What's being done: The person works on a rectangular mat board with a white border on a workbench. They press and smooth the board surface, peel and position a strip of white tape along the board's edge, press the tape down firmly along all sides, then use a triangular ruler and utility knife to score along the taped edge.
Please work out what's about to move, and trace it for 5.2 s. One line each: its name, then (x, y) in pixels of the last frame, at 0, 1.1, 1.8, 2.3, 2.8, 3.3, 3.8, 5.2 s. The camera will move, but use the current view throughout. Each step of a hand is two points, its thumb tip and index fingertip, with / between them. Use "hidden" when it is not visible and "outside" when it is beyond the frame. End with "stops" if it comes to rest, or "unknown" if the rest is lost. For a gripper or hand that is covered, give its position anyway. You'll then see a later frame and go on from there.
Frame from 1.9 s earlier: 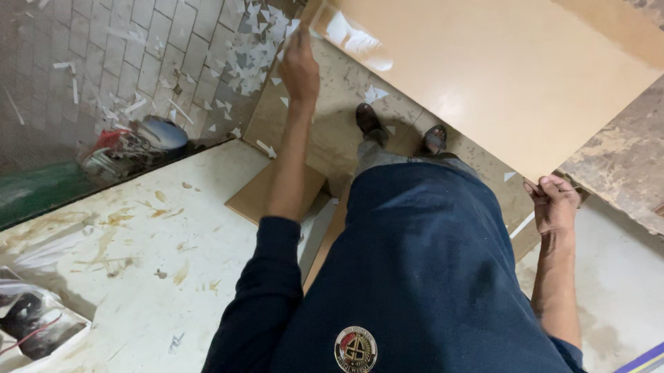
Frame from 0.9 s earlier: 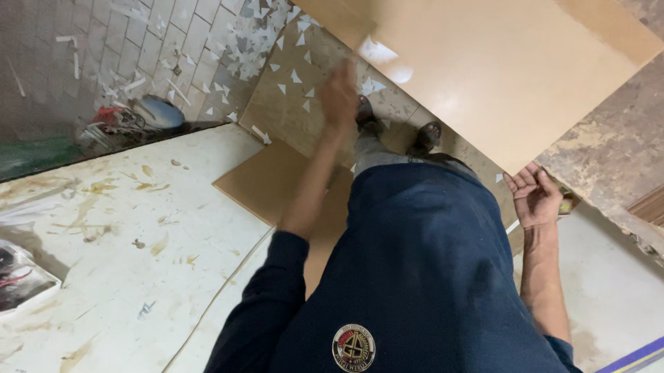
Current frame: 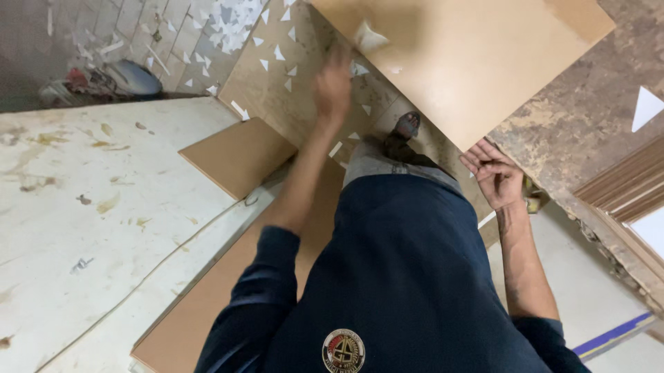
brown rectangular mat board: (467, 41) (464, 73) (461, 87) (454, 86) (453, 89) (471, 38) outside outside
small brown glue spreader: hidden (459, 132) (435, 111) (461, 151) (466, 160) (362, 97) (276, 73) outside
left hand: (341, 60)/(346, 27) (430, 138)/(438, 119) (412, 126)/(423, 106) (432, 155)/(440, 139) (436, 167)/(445, 155) (352, 114)/(358, 103) (275, 90)/(277, 73) outside
right hand: (489, 165)/(475, 136) (499, 163)/(479, 133) (495, 162)/(467, 130) (498, 160)/(467, 129) (498, 159)/(470, 129) (539, 107)/(503, 90) (527, 97)/(523, 62) (368, 71)/(376, 37)

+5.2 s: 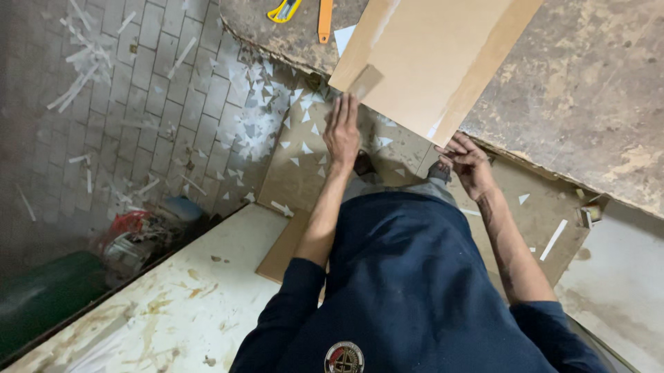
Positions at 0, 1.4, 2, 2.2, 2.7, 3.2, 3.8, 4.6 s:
brown rectangular mat board: (436, 41) (430, 57) (425, 69) (424, 71) (421, 73) (424, 75) (468, 14) outside
small brown glue spreader: (363, 85) (355, 82) (422, 127) (399, 107) (396, 108) (378, 137) (331, 81) outside
left hand: (346, 112)/(353, 85) (346, 103)/(345, 80) (404, 149)/(406, 126) (384, 134)/(386, 112) (378, 138)/(382, 112) (375, 155)/(375, 140) (333, 77)/(342, 69) outside
right hand: (453, 159)/(446, 128) (472, 160)/(446, 134) (481, 155)/(449, 133) (485, 156)/(449, 134) (491, 152)/(445, 132) (476, 150)/(443, 133) (507, 94)/(486, 75) (480, 111)/(501, 80)

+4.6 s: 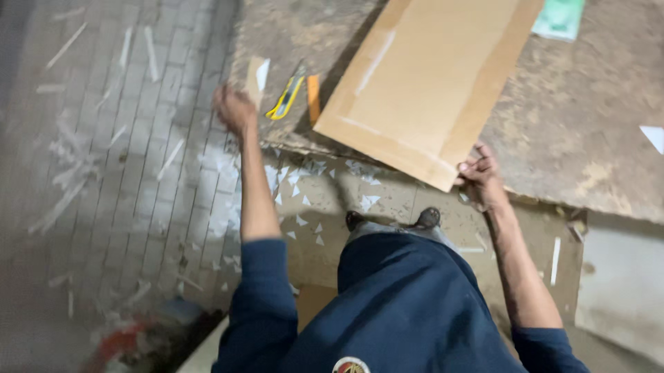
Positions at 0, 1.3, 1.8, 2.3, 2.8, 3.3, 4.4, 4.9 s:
brown rectangular mat board: (436, 67) (487, 104) (491, 96) (489, 113) (483, 119) stops
left hand: (238, 79)/(220, 65) (369, 105)/(375, 107) (381, 105)/(371, 107) (382, 122)/(370, 97) (331, 124)/(324, 96) (333, 119)/(328, 97) (309, 273)/(296, 268) (308, 278)/(293, 272)
right hand: (457, 161)/(466, 134) (601, 166)/(630, 146) (587, 153)/(617, 141) (570, 199)/(586, 187) (580, 201)/(586, 190) (578, 201)/(586, 187) unknown

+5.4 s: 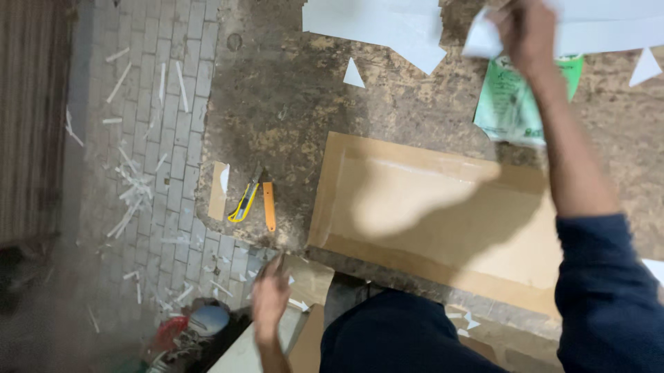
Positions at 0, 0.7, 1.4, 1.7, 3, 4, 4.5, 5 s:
long white strip: hidden (437, 172) (419, 276) (427, 280) (443, 271) stops
left hand: (288, 275)/(279, 257) (366, 258)/(370, 247) (300, 227)/(300, 220) (306, 232)/(307, 225) (322, 222)/(319, 218) (322, 228)/(316, 222) (322, 230)/(315, 211) (324, 238)/(313, 202)

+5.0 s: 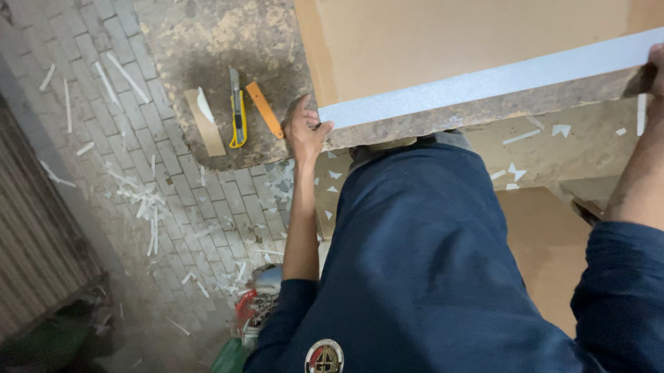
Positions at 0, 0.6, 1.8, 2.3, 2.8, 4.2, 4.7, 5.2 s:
left hand: (338, 120)/(308, 83) (335, 123)/(307, 89) (334, 122)/(306, 89) (334, 123)/(305, 89) (335, 120)/(304, 87) (310, 188)/(294, 183) (332, 216)/(312, 213) (327, 139)/(299, 124)
right hand: (641, 30)/(647, 19) (652, 37)/(661, 31) unknown

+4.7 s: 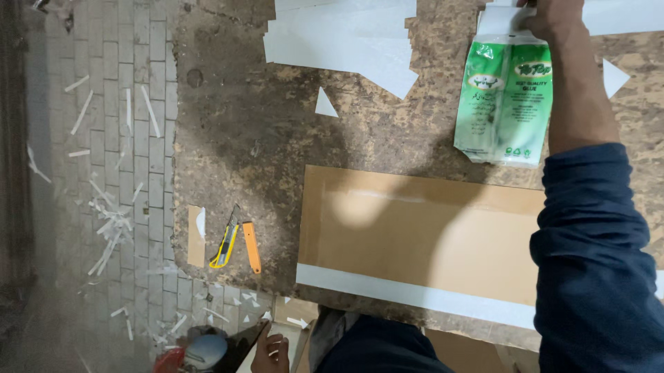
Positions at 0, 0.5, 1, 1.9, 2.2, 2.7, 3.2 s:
long white strip: hidden (458, 54) (373, 270) (427, 246) (443, 207) (448, 192) (451, 195)
left hand: (284, 337)/(267, 325) (299, 287)/(279, 265) (311, 315)/(312, 307) (283, 211)/(282, 205) (302, 180)/(299, 174) (311, 167)/(300, 168) (316, 169)/(304, 168)

